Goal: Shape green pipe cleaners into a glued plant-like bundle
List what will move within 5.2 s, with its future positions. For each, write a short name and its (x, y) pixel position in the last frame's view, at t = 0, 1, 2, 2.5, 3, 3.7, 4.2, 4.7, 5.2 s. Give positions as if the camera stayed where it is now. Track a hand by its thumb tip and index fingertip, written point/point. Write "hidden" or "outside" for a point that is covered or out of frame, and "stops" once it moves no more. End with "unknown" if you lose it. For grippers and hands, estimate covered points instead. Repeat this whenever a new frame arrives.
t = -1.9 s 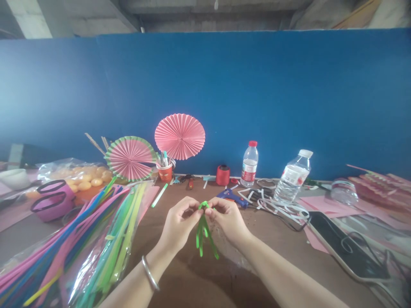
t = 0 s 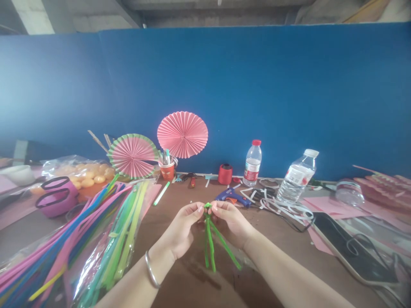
green pipe cleaner bundle: (209, 224) (208, 219) (206, 219) (209, 223) (208, 223) (209, 220) (208, 214) (208, 215) (210, 220)
left hand: (205, 207)/(209, 211) (206, 208)/(207, 208) (203, 209)/(202, 213) (202, 211)/(205, 216) (201, 215)/(205, 216) (199, 211)/(204, 212) (201, 213)/(206, 215) (201, 214)/(206, 217) (204, 221)/(203, 225)
right hand: (212, 208)/(212, 214) (214, 204)/(214, 208) (212, 211)/(208, 212) (213, 212)/(211, 216) (214, 213)/(214, 215) (215, 209)/(214, 210) (214, 211)/(212, 210) (211, 215)/(207, 214) (216, 219)/(212, 220)

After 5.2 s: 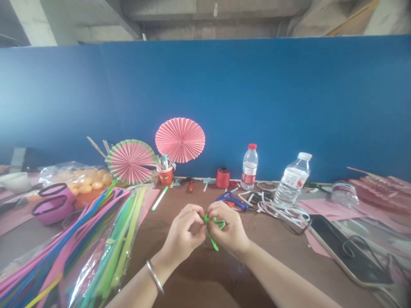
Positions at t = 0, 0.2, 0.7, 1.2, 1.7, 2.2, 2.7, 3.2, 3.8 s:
left hand: (201, 226)/(201, 230) (201, 227)/(201, 230) (197, 223)/(197, 227) (198, 227)/(196, 229) (196, 221)/(196, 225) (198, 228)/(197, 230) (197, 220)/(200, 220) (194, 223)/(199, 219) (195, 219)/(199, 218)
right hand: (213, 224)/(209, 225) (214, 224)/(212, 228) (209, 218)/(207, 214) (209, 218)/(207, 223) (207, 222)/(205, 217) (208, 223)/(211, 229) (210, 220)/(209, 222) (208, 223)/(206, 220) (209, 218)/(205, 219)

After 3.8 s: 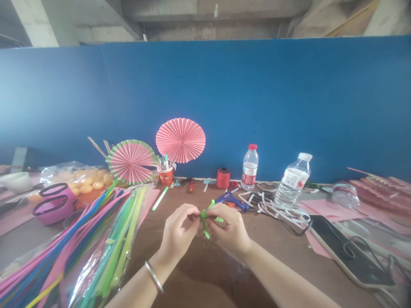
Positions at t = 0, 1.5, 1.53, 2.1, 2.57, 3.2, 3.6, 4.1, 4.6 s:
left hand: (196, 219)/(199, 218) (195, 218)/(194, 218) (195, 218)/(194, 218) (196, 214)/(201, 211) (194, 220)/(202, 216) (195, 221)/(201, 219) (193, 222)/(199, 219) (195, 228)/(202, 227) (195, 226)/(202, 227)
right hand: (209, 219)/(206, 219) (204, 224)/(201, 222) (203, 224)/(200, 221) (205, 215)/(205, 218) (204, 220)/(204, 224) (206, 220)/(203, 230) (203, 227)/(200, 240) (204, 231)/(206, 246) (205, 230)/(203, 244)

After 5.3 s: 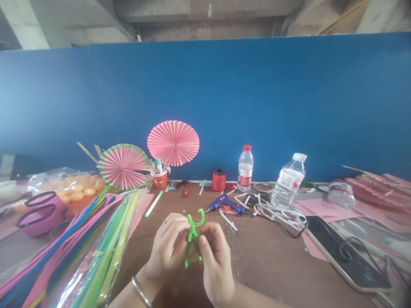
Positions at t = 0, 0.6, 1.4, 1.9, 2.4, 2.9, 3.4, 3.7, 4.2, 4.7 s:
green pipe cleaner bundle: (193, 233) (184, 221) (179, 237) (190, 239) (192, 240) (193, 241) (193, 240) (194, 240) (177, 228) (175, 230)
left hand: (185, 233)/(190, 231) (180, 212)/(177, 210) (186, 215)/(185, 218) (188, 222)/(189, 222) (190, 231)/(194, 219) (193, 232)/(194, 222) (194, 231)/(196, 221) (195, 230)/(197, 222) (176, 209)/(181, 200) (176, 210)/(177, 201)
right hand: (203, 237)/(199, 237) (204, 234)/(196, 227) (193, 227)/(193, 222) (194, 226)/(194, 230) (194, 221)/(198, 231) (194, 221)/(196, 232) (196, 222)/(198, 230) (196, 221)/(198, 230) (196, 225)/(194, 226) (200, 221)/(192, 228)

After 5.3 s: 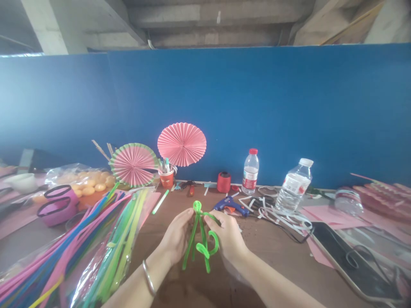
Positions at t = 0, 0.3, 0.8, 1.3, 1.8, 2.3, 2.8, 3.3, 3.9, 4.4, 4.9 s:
green pipe cleaner bundle: (198, 226) (197, 224) (196, 222) (201, 226) (213, 235) (216, 241) (204, 219) (201, 218) (199, 218) (196, 215) (197, 215)
left hand: (196, 212)/(199, 213) (197, 212)/(196, 214) (196, 212)/(196, 213) (200, 219)/(200, 227) (202, 236)/(207, 241) (208, 245)/(209, 249) (198, 218)/(200, 222) (194, 215)/(196, 213) (194, 216)/(194, 216) (191, 213)/(192, 214) (192, 217)/(194, 221)
right hand: (206, 217)/(205, 226) (207, 217)/(207, 218) (206, 216)/(208, 216) (209, 221)/(202, 223) (215, 224)/(214, 228) (213, 225)/(213, 228) (208, 222)/(206, 224) (206, 225)/(205, 231) (201, 235)/(201, 240) (201, 235)/(203, 229) (210, 224)/(209, 232)

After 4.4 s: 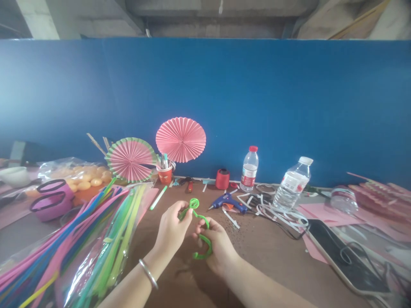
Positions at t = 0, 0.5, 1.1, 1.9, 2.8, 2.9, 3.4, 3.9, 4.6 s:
green pipe cleaner bundle: (195, 212) (195, 212) (208, 231) (200, 212) (193, 209) (196, 208) (202, 213) (202, 212) (199, 219)
left hand: (190, 210)/(190, 211) (191, 214)/(192, 218) (201, 234)/(203, 238) (200, 215)/(197, 220) (194, 207)/(193, 208) (197, 209)/(196, 208) (202, 216)/(201, 214) (201, 214)/(202, 214) (196, 217)/(198, 223)
right hand: (199, 232)/(201, 226) (209, 221)/(207, 229) (211, 219)/(211, 227) (208, 215)/(204, 220) (205, 219)/(205, 220) (205, 217)/(204, 209) (206, 216)/(202, 213) (206, 216)/(199, 216) (205, 222)/(200, 216)

